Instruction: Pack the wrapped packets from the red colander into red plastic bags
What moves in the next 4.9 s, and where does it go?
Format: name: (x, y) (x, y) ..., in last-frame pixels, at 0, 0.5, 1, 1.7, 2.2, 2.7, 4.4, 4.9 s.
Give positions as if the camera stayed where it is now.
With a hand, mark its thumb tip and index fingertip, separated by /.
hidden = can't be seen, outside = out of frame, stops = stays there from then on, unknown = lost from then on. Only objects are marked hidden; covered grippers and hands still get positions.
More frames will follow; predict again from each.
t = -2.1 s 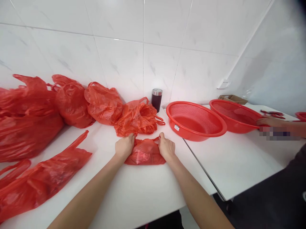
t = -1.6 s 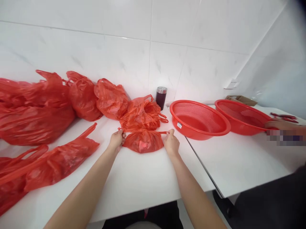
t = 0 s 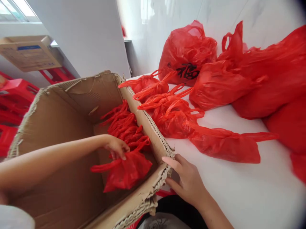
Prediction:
small tied red plastic bag: (128, 172) (138, 156) (138, 156) hidden hidden hidden hidden hidden
small tied red plastic bag: (227, 145) (227, 145) (266, 149) (146, 171) (151, 173) (151, 173) hidden hidden
small tied red plastic bag: (176, 123) (176, 123) (176, 123) (176, 123) (176, 123) (186, 126) (140, 172) (142, 170)
left hand: (125, 156)/(125, 149) (145, 106)/(146, 104) (246, 138)/(236, 137) (145, 169)/(143, 168) (146, 100)/(142, 102) (188, 123)/(182, 109) (151, 171)/(150, 172) (153, 173)/(152, 173)
right hand: (166, 176)/(162, 159) (162, 179)/(161, 159) (162, 181)/(162, 158) (164, 179)/(162, 159) (164, 179)/(162, 160) (164, 179)/(162, 159) (167, 176)/(163, 160) (166, 176)/(162, 159)

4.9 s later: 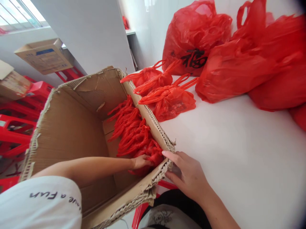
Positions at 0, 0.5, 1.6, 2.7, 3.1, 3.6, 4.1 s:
small tied red plastic bag: (173, 102) (173, 102) hidden (131, 193) stops
small tied red plastic bag: (158, 83) (158, 83) (158, 83) (164, 90) (122, 146) (125, 173) (134, 173)
left hand: (156, 166)/(156, 166) (144, 95)/(140, 96) unknown

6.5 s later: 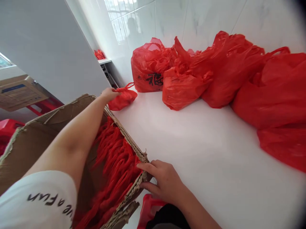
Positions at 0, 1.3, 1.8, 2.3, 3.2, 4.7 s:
small tied red plastic bag: (122, 99) (97, 182) hidden hidden hidden hidden
left hand: (122, 92)/(120, 92) (112, 164)/(107, 169) unknown
right hand: (141, 186)/(138, 167) (141, 183)/(139, 166) (214, 203)/(206, 181) outside outside unknown

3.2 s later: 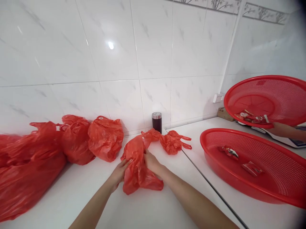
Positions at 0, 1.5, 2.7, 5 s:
bunch of empty red plastic bags: (138, 164) (140, 143) stops
thin red plastic bag: hidden (158, 155) (162, 183) (164, 209)
red and yellow snack packet: (252, 169) (252, 169) (252, 169) (182, 148)
left hand: (133, 158)/(133, 157) (143, 181)/(138, 158) (138, 184)/(136, 175) (138, 213)/(140, 178)
right hand: (143, 158)/(140, 155) (171, 163)/(171, 162) (176, 173)/(169, 164) (176, 162)/(172, 152)

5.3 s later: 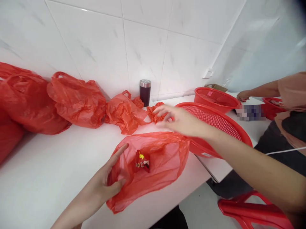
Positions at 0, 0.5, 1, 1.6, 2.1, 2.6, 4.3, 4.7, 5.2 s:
thin red plastic bag: (148, 167) (149, 170) (149, 170) (145, 174) (144, 175) (144, 182) (109, 147) (117, 169) (107, 176)
handful of small wrapped packets: hidden hidden (185, 130) (144, 179) (144, 179) (144, 179) hidden hidden hidden
left hand: (127, 175)/(124, 145) (127, 172)/(123, 146) (126, 171)/(123, 147) (126, 174)/(122, 147) (125, 171)/(122, 147) (115, 193)/(105, 155) unknown
right hand: (157, 126)/(154, 115) (179, 136)/(178, 119) (179, 130)/(176, 132) (171, 131)/(168, 117) (193, 159)/(182, 146) unknown

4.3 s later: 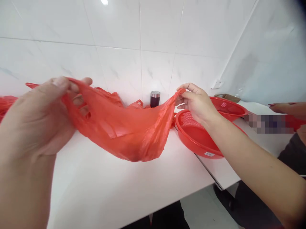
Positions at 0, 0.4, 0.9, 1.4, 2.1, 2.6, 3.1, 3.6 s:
thin red plastic bag: (129, 130) (132, 144) (128, 145) (133, 162) (129, 161) (122, 165) (125, 170) (129, 161)
left hand: (72, 85)/(92, 84) (143, 122)/(143, 117) (130, 128)/(132, 135) (120, 135)/(131, 127) (124, 144)/(125, 151) (103, 147)/(98, 162) (118, 158)/(125, 152) (114, 154)/(117, 156)
right hand: (178, 95)/(178, 93) (134, 103)/(128, 101) (132, 126)/(131, 123) (129, 135)/(127, 137) (136, 128)/(137, 129) (150, 147)/(146, 153) (129, 165)/(129, 156) (141, 151)/(135, 151)

